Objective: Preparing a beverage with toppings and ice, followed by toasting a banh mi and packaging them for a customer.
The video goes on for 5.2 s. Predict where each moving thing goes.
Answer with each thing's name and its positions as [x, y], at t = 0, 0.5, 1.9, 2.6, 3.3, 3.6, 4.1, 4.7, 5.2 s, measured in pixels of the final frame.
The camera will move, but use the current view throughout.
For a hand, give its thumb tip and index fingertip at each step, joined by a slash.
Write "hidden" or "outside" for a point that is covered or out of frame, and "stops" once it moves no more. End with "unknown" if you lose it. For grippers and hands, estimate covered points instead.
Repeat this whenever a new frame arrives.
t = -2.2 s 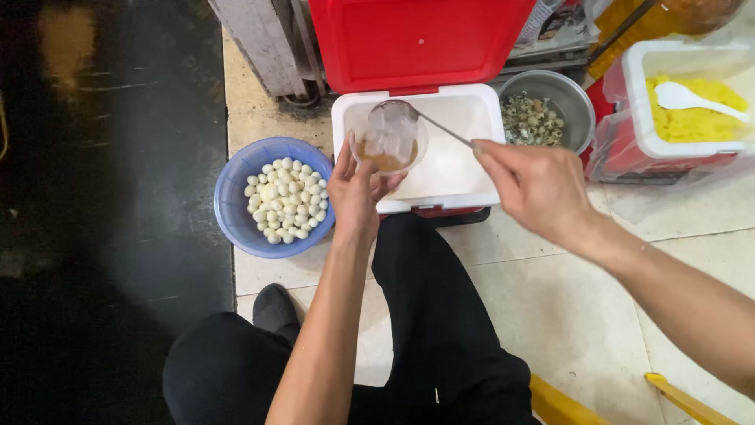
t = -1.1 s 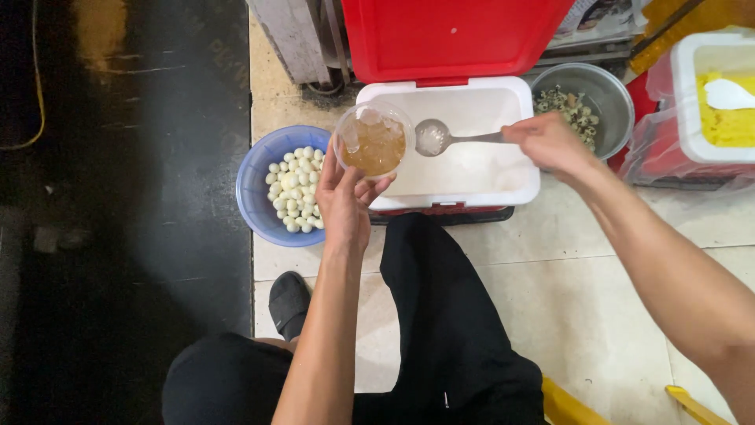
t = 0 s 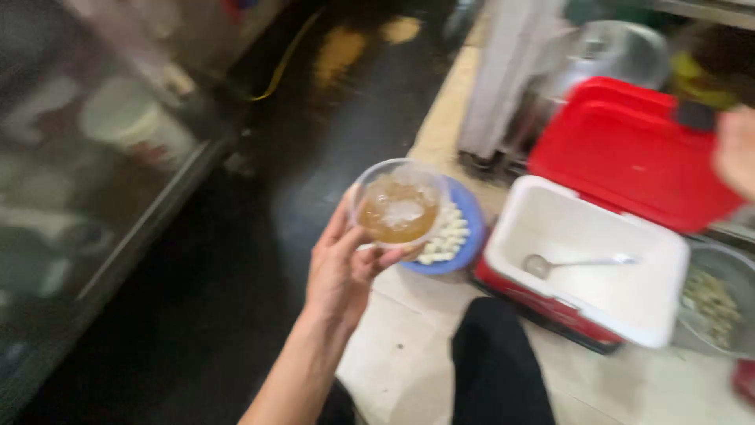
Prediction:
clear plastic cup of iced tea: [399, 204] outside hidden hidden hidden hidden hidden hidden hidden

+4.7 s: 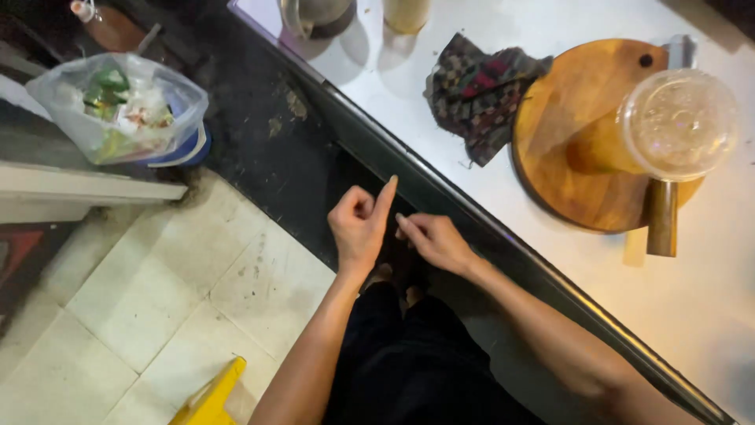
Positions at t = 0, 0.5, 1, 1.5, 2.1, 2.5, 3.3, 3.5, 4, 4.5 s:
left hand: [390, 185]/[370, 213] [345, 292]/[352, 270] outside outside outside outside outside outside unknown
right hand: [404, 221]/[405, 233] [441, 233]/[446, 229] [205, 206]/[212, 194] outside unknown

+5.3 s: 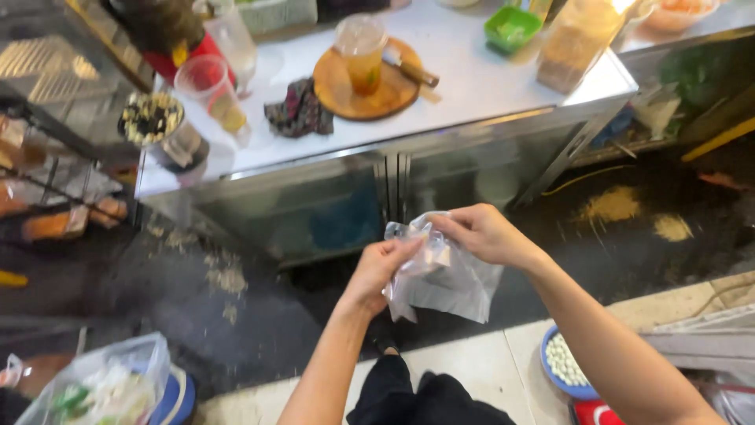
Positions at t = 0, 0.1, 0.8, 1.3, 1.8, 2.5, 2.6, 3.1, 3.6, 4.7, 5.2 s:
clear plastic cup carrier bag: [439, 274] [429, 242] [282, 121] [296, 109] [304, 86] [315, 82] [296, 87] [325, 79] [342, 91] [328, 86] [327, 53]
crumpled clear plastic bag: hidden [458, 218] outside outside outside outside stops
left hand: [418, 246]/[416, 257] [421, 233]/[422, 238] [273, 109]/[282, 117] [286, 102]/[288, 107] [285, 84]/[288, 88] [291, 94]/[288, 94] [281, 87]/[278, 84] [317, 71]/[307, 63] [320, 98]/[311, 80] [300, 70]/[296, 68] [302, 34]/[296, 36]
right hand: [435, 224]/[438, 235] [450, 184]/[447, 190] outside outside outside [343, 56]/[347, 61] [357, 63]/[364, 68] [332, 57]/[325, 48] [343, 52]/[337, 52] [333, 68]/[322, 62] [368, 52]/[339, 14]

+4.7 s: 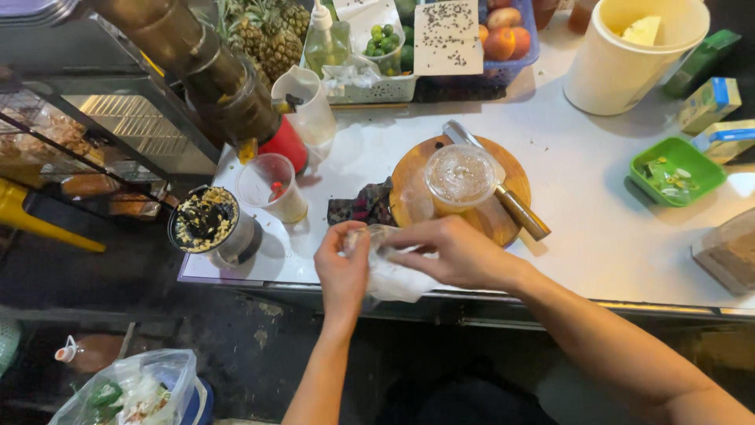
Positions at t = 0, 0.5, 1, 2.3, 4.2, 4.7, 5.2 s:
clear plastic cup of iced tea: [457, 187] [451, 187] [493, 114] [445, 206] hidden [458, 192] [450, 202]
clear plastic cup lid: [461, 175] [456, 167] [505, 72] [450, 190] hidden [472, 180] hidden
clear plastic cup carrier bag: [395, 272] [394, 220] [479, 194] [440, 228] hidden [461, 192] hidden
left hand: [366, 236]/[362, 229] [378, 195]/[370, 192] [448, 151]/[446, 162] [411, 194]/[365, 166] unknown
right hand: [406, 261]/[395, 240] [460, 210]/[434, 147] [500, 130]/[481, 34] [480, 209]/[485, 204] outside outside/[723, 324] [445, 353]/[445, 342]

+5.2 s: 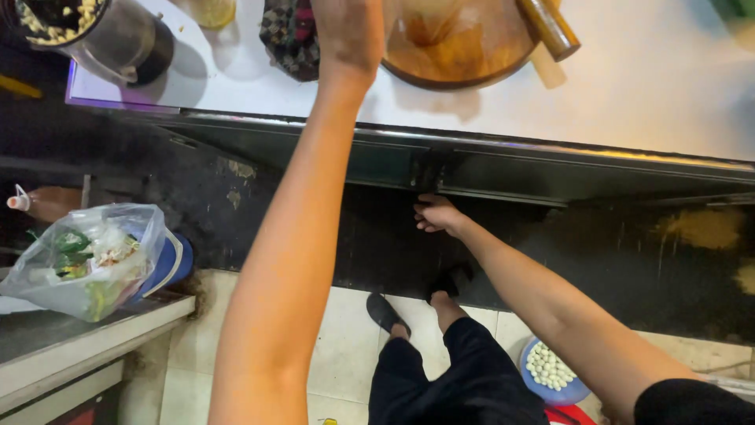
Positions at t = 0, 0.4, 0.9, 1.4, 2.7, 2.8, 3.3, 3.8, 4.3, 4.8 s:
clear plastic cup of iced tea: [427, 14] [427, 14] [427, 14] [427, 14] [427, 14] [427, 14] [427, 14] [427, 14] [427, 14] outside
clear plastic cup carrier bag: hidden hidden hidden [434, 13] outside outside outside outside outside outside
metal-framed glass cabinet door: [313, 159] [316, 166] [227, 233] [236, 232] [260, 146] [260, 146] hidden hidden hidden hidden
right hand: [412, 210]/[414, 200] [402, 227]/[410, 201] [336, 142]/[338, 137] [339, 170]/[343, 165] unknown

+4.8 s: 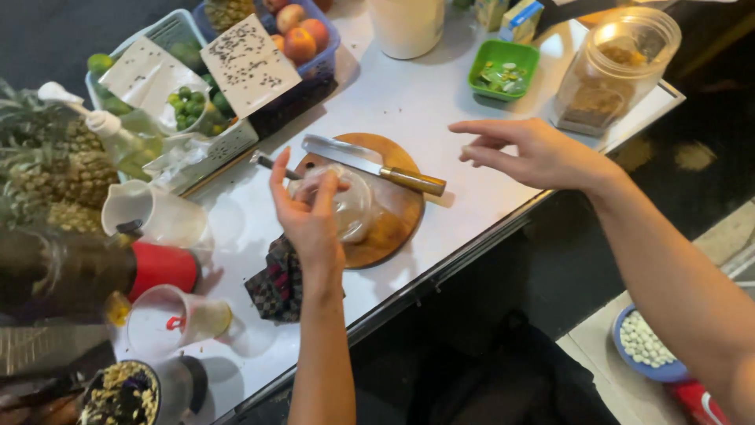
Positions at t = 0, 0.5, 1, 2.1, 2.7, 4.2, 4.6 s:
clear plastic cup of iced tea: [340, 209] [464, 171] outside outside stops
clear plastic cup lid: [330, 204] [514, 151] outside outside outside stops
clear plastic cup carrier bag: [336, 207] [501, 144] outside outside outside stops
black wrapped straw: [277, 168] [506, 105] outside outside stops
left hand: [335, 174]/[289, 149] [569, 133]/[560, 71] outside outside outside outside outside
right hand: [478, 153]/[455, 121] outside outside outside outside unknown

